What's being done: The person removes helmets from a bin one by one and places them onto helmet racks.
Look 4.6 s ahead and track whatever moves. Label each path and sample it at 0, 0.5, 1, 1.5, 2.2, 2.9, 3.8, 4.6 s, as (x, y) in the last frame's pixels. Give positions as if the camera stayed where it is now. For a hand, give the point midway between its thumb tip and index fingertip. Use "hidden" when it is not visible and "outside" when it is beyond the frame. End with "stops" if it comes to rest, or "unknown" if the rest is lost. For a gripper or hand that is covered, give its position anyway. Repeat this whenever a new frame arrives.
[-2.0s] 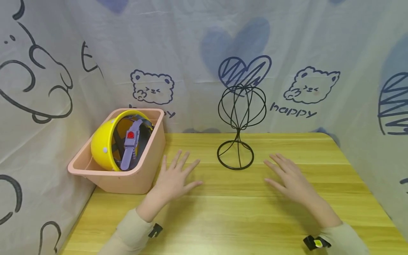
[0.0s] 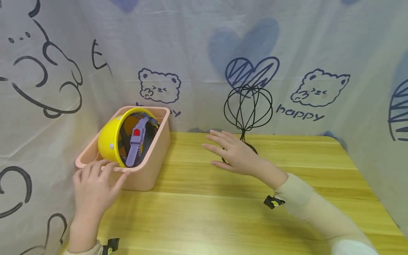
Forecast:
right hand: (206, 153) (192, 149) (179, 136) (166, 131) (149, 130) (137, 134) (133, 135) (139, 139)

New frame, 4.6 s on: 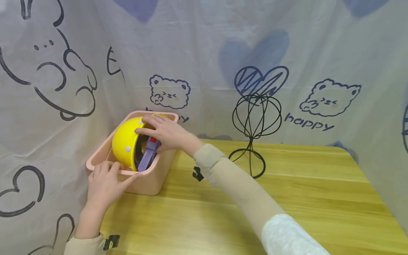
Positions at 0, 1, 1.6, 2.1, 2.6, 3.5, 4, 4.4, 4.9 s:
yellow hard hat: (135, 142) (135, 139) (138, 130) (142, 121) (148, 113) (154, 107) (162, 97) (173, 91) (189, 89)
right hand: (148, 143) (153, 142) (159, 135) (163, 129) (168, 124) (178, 116) (187, 108) (197, 103) (214, 100)

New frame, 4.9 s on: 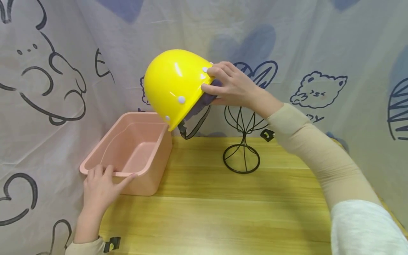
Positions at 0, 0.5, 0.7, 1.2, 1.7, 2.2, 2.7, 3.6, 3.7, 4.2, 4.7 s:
yellow hard hat: (178, 87) (199, 86) (206, 86) (221, 86) (233, 88) (242, 88) (243, 89) (244, 99) (245, 100) stops
right hand: (204, 98) (223, 98) (229, 99) (241, 101) (251, 105) (257, 109) (258, 112) (259, 121) (259, 122) (260, 125) (259, 128)

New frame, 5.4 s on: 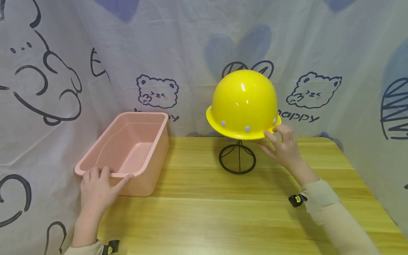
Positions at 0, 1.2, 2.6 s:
left hand: (124, 172) (126, 172) (140, 160)
right hand: (258, 138) (261, 145) (295, 145)

